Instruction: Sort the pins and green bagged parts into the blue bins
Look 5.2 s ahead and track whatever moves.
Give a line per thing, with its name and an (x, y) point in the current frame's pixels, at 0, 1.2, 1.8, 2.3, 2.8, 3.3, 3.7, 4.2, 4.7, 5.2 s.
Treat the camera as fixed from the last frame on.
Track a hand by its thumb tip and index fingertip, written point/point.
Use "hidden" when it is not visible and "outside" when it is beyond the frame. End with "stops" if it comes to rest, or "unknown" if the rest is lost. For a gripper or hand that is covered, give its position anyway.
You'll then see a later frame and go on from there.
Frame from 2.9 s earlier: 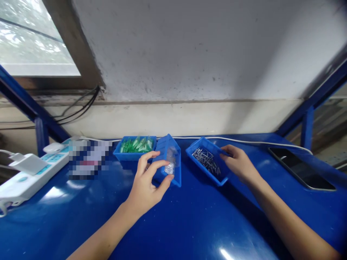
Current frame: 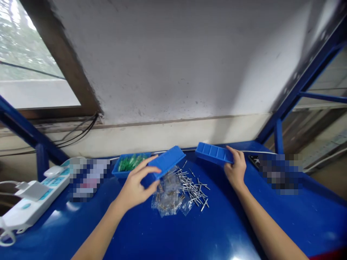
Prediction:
blue plastic bin: (165, 162) (166, 146) (168, 148) (176, 157) (171, 156) (165, 156) stops
blue plastic bin: (214, 154) (204, 149) (206, 163) (211, 154) (199, 153) (199, 154) stops
blue plastic bin: (130, 165) (130, 165) (130, 165) (130, 165) (130, 165) (130, 165) (135, 167) (171, 201) (176, 203) (172, 203)
bunch of green bagged parts: (131, 163) (131, 163) (131, 163) (131, 163) (131, 163) (131, 163) (134, 164) (168, 201) (169, 203) (165, 205)
left hand: (154, 180)/(159, 173) (150, 143)/(152, 140) (153, 141)/(154, 139) (172, 157)/(168, 149) (167, 165)/(167, 164) (163, 161)/(165, 152) (127, 182)/(132, 156) (151, 219)/(160, 173) (178, 223)/(177, 181) (172, 220)/(173, 201)
right hand: (230, 163)/(226, 148) (216, 145)/(216, 145) (215, 157)/(213, 157) (222, 152)/(221, 153) (211, 146)/(210, 146) (210, 145)/(209, 146) (212, 161)/(210, 160) (191, 184)/(168, 182) (189, 204)/(186, 181) (189, 199)/(182, 178)

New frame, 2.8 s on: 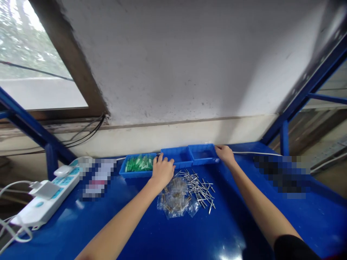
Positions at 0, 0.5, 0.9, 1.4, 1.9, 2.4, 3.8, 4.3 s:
blue plastic bin: (138, 165) (138, 165) (140, 168) (178, 203) (184, 205) (180, 204) (202, 190) (188, 189)
bunch of green bagged parts: (139, 164) (139, 164) (140, 165) (178, 203) (180, 205) (178, 206) (177, 190) (172, 190)
left hand: (173, 166)/(173, 164) (170, 162)/(171, 153) (135, 182)/(139, 157) (162, 220)/(170, 175) (189, 225)/(186, 183) (183, 222)/(183, 204) (188, 200)/(183, 176) (178, 196)/(182, 183)
right hand: (216, 146)/(214, 147) (215, 145)/(214, 146) (218, 163)/(216, 161) (200, 186)/(176, 184) (200, 206)/(194, 182) (200, 202)/(191, 180) (223, 209)/(216, 180) (198, 202)/(197, 179)

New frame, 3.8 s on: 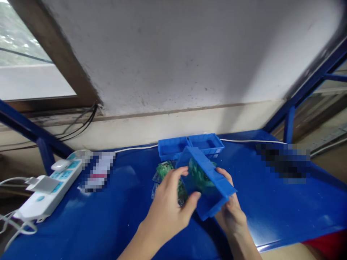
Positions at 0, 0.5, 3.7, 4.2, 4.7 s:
blue plastic bin: (206, 182) (191, 181) (141, 154) stops
left hand: (192, 192)/(186, 168) (181, 187)/(185, 175) unknown
right hand: (229, 201)/(220, 171) (203, 195)/(201, 170) (192, 161)/(190, 159) (193, 158)/(191, 157) (188, 164)/(185, 163)

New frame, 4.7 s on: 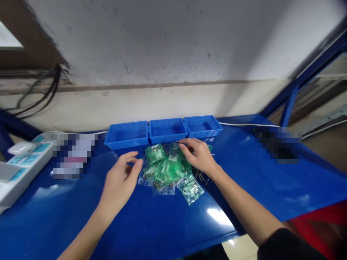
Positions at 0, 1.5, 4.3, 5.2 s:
small bag of green parts: (155, 153) (155, 153) (155, 155) (156, 167)
right hand: (182, 146)/(179, 145) (171, 160)/(169, 158) (210, 244)/(209, 237) (171, 175)/(158, 179)

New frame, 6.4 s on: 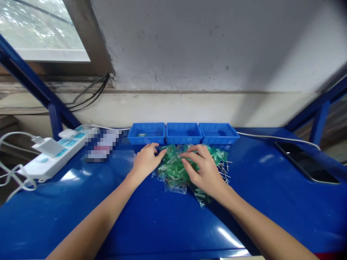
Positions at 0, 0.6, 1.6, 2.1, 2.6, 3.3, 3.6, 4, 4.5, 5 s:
small bag of green parts: hidden (153, 153) (153, 153) (153, 153) (153, 151) (149, 136) hidden hidden hidden hidden
small bag of green parts: hidden (184, 152) (175, 156) (150, 137) (152, 135) hidden hidden hidden hidden hidden
small bag of green parts: hidden hidden hidden hidden hidden (174, 155) (177, 153) (172, 155) (150, 135) hidden
left hand: (166, 151)/(161, 148) (176, 164)/(183, 165) (172, 153)/(176, 166) (154, 139)/(147, 134) (158, 152)/(153, 149) (167, 147)/(175, 160) (173, 157)/(175, 155) (172, 153)/(177, 164) (166, 151)/(162, 148) (166, 154)/(168, 155)
right hand: (186, 161)/(181, 158) (188, 153)/(189, 165) (188, 162)/(180, 155) (184, 168)/(178, 160) (182, 168)/(176, 165) (189, 164)/(183, 164) (188, 159)/(180, 160) (187, 164)/(177, 157) (188, 161)/(182, 156) (191, 163)/(187, 165)

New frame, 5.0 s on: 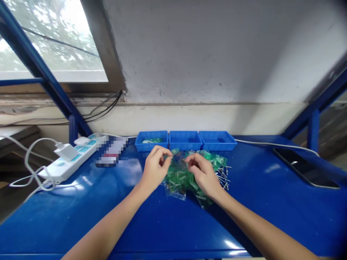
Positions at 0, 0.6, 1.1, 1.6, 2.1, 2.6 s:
small bag of green parts: (177, 156) (180, 156) (182, 157) (150, 132) (153, 141) hidden
small bag of green parts: hidden hidden hidden (166, 162) (166, 164) (182, 163)
left hand: (169, 157)/(171, 157) (177, 158)/(179, 157) (181, 161)/(184, 165) (156, 142)/(150, 131) (166, 166)/(163, 160) (172, 168)/(183, 166)
right hand: (191, 165)/(188, 166) (191, 166)/(179, 160) (189, 160)/(186, 161) (189, 161)/(184, 157) (183, 168)/(179, 166) (186, 159)/(187, 166)

